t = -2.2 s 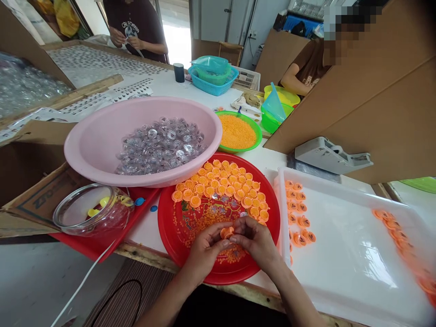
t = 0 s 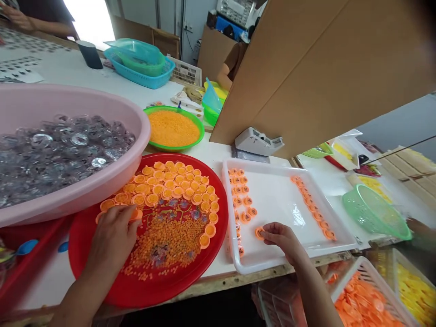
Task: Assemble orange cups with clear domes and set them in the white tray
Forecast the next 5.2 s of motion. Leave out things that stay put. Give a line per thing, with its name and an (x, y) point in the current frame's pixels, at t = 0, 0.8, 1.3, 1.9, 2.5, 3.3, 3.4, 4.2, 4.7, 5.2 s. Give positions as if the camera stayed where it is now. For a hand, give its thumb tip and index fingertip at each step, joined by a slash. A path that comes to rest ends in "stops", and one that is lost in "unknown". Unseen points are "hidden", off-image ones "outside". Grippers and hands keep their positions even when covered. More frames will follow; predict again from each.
orange cup: (260, 233) hidden hidden (246, 233) stops
orange cup: hidden (142, 237) (142, 237) (140, 243) (153, 242) (152, 246) (146, 244) (132, 245) (134, 246) (150, 247)
right hand: (260, 229)/(264, 230) (201, 217)/(194, 219) (200, 218)/(198, 225) (183, 235)/(175, 239) (175, 233)/(173, 237) (167, 232)/(165, 231) (178, 227)/(175, 228) (171, 254)/(163, 252) (180, 254)/(172, 259) (173, 246)/(173, 241)

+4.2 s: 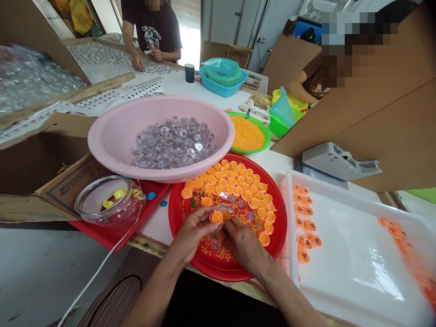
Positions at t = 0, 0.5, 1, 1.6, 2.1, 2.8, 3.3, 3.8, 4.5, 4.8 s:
orange cup: (217, 217) (215, 218) (227, 224) (236, 231) (239, 229) (256, 223) (324, 269) (321, 266) stops
orange cup: (206, 202) (206, 202) (206, 202) (206, 202) (206, 202) (206, 202) (208, 202) (207, 209) (215, 219) (218, 217)
clear plastic dome: hidden hidden (240, 226) (238, 229) (239, 227) (257, 222) (325, 267) stops
left hand: (221, 222)/(219, 209) (217, 212)/(217, 208) (230, 220)/(229, 215) (244, 239)/(243, 231) (240, 236)/(241, 225) (246, 229)/(240, 204) (202, 205)/(205, 194) (210, 211)/(208, 210) (219, 216)/(219, 210) (220, 214)/(219, 209)
right hand: (230, 239)/(224, 234) (237, 243)/(231, 243) (241, 233)/(240, 228) (240, 229)/(244, 232) (241, 233)/(243, 234) (256, 227)/(257, 223) (325, 259)/(328, 263) (231, 209)/(225, 208) (243, 217)/(238, 212) (246, 222)/(235, 217)

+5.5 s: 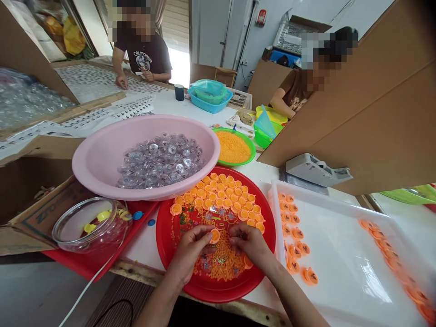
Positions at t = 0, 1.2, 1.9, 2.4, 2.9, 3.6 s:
orange cup: (214, 236) (218, 239) (225, 238) (222, 236) (223, 239) (224, 241)
left hand: (215, 233)/(214, 229) (220, 235)/(221, 233) (224, 234)/(225, 232) (223, 235)/(227, 229) (223, 235)/(227, 230) (229, 247)/(232, 234)

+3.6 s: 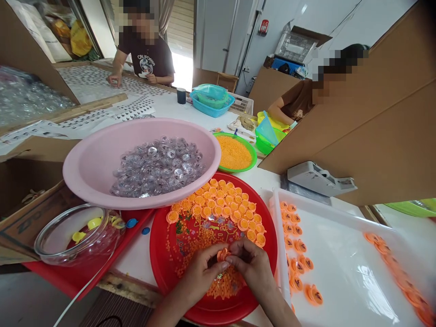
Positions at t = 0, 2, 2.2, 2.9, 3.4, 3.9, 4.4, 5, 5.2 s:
orange cup: (223, 255) hidden (308, 313) stops
orange cup: (247, 276) (247, 276) (247, 276) (247, 276) (248, 274) (249, 272) (250, 270) (229, 258) (232, 267)
clear plastic dome: (223, 253) hidden (310, 312) stops
clear plastic dome: hidden hidden hidden hidden (224, 254) (238, 259) (281, 262) (239, 263) (236, 268)
left hand: (229, 263)/(232, 247) (205, 275)/(211, 271) (206, 268)/(212, 271) (205, 252)/(213, 257) (224, 256)/(225, 246) (234, 257)/(237, 254) (247, 276)/(256, 268) (228, 257)/(234, 248) (233, 262)/(237, 255)
right hand: (227, 257)/(231, 255) (299, 290)/(295, 296) (247, 272)/(237, 278) (217, 262)/(209, 259) (226, 250)/(224, 254) (242, 258)/(242, 257) (279, 261)/(281, 263) (240, 267)/(241, 266) (239, 268)/(242, 267)

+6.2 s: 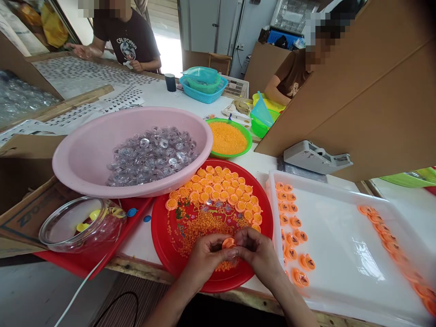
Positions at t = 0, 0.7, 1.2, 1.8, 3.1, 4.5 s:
orange cup: (228, 243) hidden hidden (311, 255) stops
orange cup: (261, 239) (261, 239) (262, 239) (215, 233) (210, 231) (199, 226)
clear plastic dome: (228, 242) hidden hidden (313, 254) stops
left hand: (240, 251)/(239, 243) (233, 240)/(235, 242) (249, 241)/(260, 237) (222, 238)/(221, 229) (217, 237)/(215, 223) (210, 233)/(206, 222)

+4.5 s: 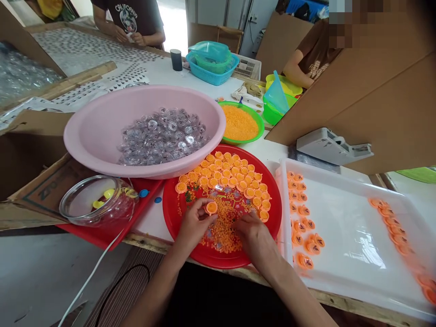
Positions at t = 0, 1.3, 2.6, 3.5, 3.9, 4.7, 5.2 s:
orange cup: (212, 208) (228, 220) (231, 228) (229, 226) (230, 226) (290, 216) (335, 265)
clear plastic dome: hidden (237, 229) (232, 225) (229, 224) (229, 224) (290, 215) (337, 264)
left hand: (219, 216)/(215, 205) (237, 227)/(232, 217) (233, 220)/(236, 225) (238, 233)/(242, 221) (232, 234)/(238, 216) (249, 228)/(244, 220) (267, 211)/(273, 217)
right hand: (241, 230)/(230, 234) (233, 237)/(240, 233) (236, 226)/(235, 227) (240, 226)/(232, 226) (236, 228)/(237, 234) (294, 219)/(288, 216) (332, 251)/(327, 253)

